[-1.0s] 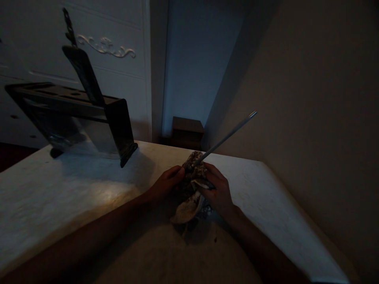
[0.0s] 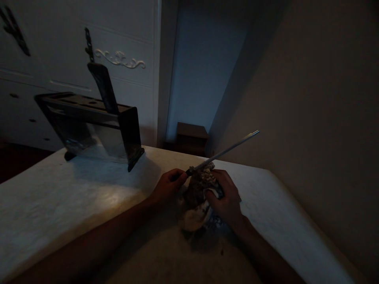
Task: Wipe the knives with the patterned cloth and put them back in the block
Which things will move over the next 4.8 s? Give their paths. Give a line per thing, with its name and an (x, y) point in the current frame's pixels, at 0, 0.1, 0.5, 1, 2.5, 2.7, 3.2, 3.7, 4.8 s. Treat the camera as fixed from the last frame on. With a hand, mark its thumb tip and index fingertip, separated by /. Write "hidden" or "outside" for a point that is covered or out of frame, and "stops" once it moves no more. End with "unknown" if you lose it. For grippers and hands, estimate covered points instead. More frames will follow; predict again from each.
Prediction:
honing steel with black handle: (212, 159) (212, 160) (216, 164) (215, 165) (218, 168) (219, 169) (215, 162) (198, 147) (228, 157)
patterned cloth: (200, 199) (199, 200) (200, 202) (198, 204) (197, 204) (197, 206) (195, 207) (196, 203) (202, 202)
left hand: (191, 174)/(187, 179) (191, 174)/(187, 179) (191, 177)/(188, 180) (190, 178)/(184, 176) (189, 182)/(191, 174) (188, 182)/(188, 174) (188, 177)/(186, 172) (190, 176)/(192, 173) (200, 186)/(200, 176)
right hand: (209, 189)/(205, 175) (208, 189)/(205, 172) (202, 191)/(197, 178) (199, 194)/(194, 180) (199, 195)/(195, 180) (199, 196)/(195, 180) (196, 199)/(192, 182) (202, 193)/(198, 178) (205, 187)/(202, 176)

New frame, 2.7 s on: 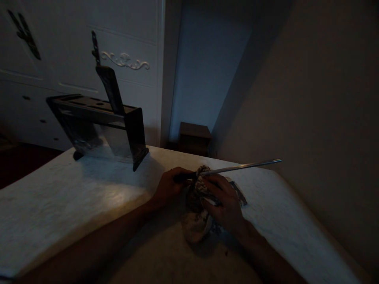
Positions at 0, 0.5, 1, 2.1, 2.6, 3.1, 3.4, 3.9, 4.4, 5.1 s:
honing steel with black handle: (223, 170) (219, 162) (202, 147) (233, 157) (232, 160) (225, 158) (225, 161) (230, 159) (225, 157) (221, 156)
patterned cloth: (201, 206) (199, 207) (200, 204) (206, 202) (207, 206) (208, 206) (210, 208) (206, 208) (205, 207) (201, 205)
left hand: (191, 182)/(192, 174) (192, 178)/(190, 172) (194, 176)/(196, 174) (204, 186)/(204, 176) (201, 184)/(203, 183) (205, 191)/(202, 188) (208, 199)/(202, 189) (200, 193)/(204, 184) (201, 188)/(206, 190) (195, 186)/(196, 183)
right hand: (203, 196)/(199, 180) (200, 200)/(196, 182) (206, 193)/(202, 178) (209, 188)/(206, 176) (213, 188)/(210, 179) (213, 183)/(210, 177) (213, 184)/(210, 177) (207, 189)/(206, 177) (208, 188)/(207, 178) (201, 193)/(202, 175)

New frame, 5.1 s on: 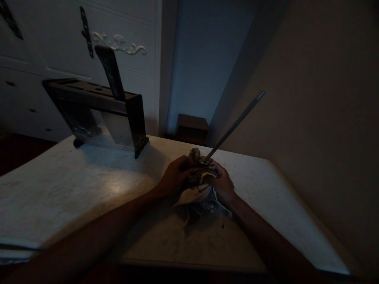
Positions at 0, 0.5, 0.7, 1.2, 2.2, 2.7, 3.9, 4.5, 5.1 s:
honing steel with black handle: (220, 144) (234, 155) (232, 154) (229, 154) (232, 153) (234, 153) (229, 153) (218, 153) (213, 150)
patterned cloth: (201, 188) (202, 189) (206, 188) (207, 190) (208, 194) (206, 195) (202, 191) (201, 191) (203, 190)
left hand: (195, 171)/(196, 169) (196, 169)/(195, 169) (198, 166)/(194, 165) (202, 182)/(196, 166) (205, 188)/(195, 176) (194, 177)/(199, 179) (197, 178)/(196, 170) (195, 172)/(192, 176) (184, 167)/(178, 170)
right hand: (201, 177)/(202, 162) (205, 173)/(204, 162) (212, 169)/(210, 162) (212, 169)/(210, 163) (209, 167)/(212, 163) (207, 168)/(210, 164) (204, 168)/(205, 163) (203, 167)/(200, 166) (212, 164)/(207, 160)

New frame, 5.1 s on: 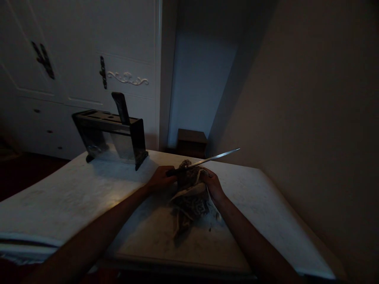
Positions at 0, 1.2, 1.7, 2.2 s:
honing steel with black handle: (201, 162) (189, 161) (185, 158) (172, 160)
patterned cloth: (191, 196) (204, 188) stops
left hand: (176, 177)/(172, 179) (169, 154)/(169, 157) (164, 151)/(164, 151) (143, 145)/(144, 144)
right hand: (198, 173)/(195, 170) (216, 164)/(211, 166) stops

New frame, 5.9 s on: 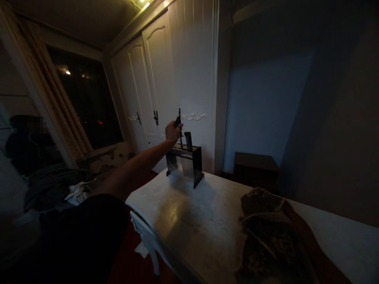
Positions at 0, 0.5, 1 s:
honing steel with black handle: (181, 136) (182, 147) (182, 149)
left hand: (182, 125)/(181, 125) (182, 135)/(182, 135) (184, 137)/(180, 137)

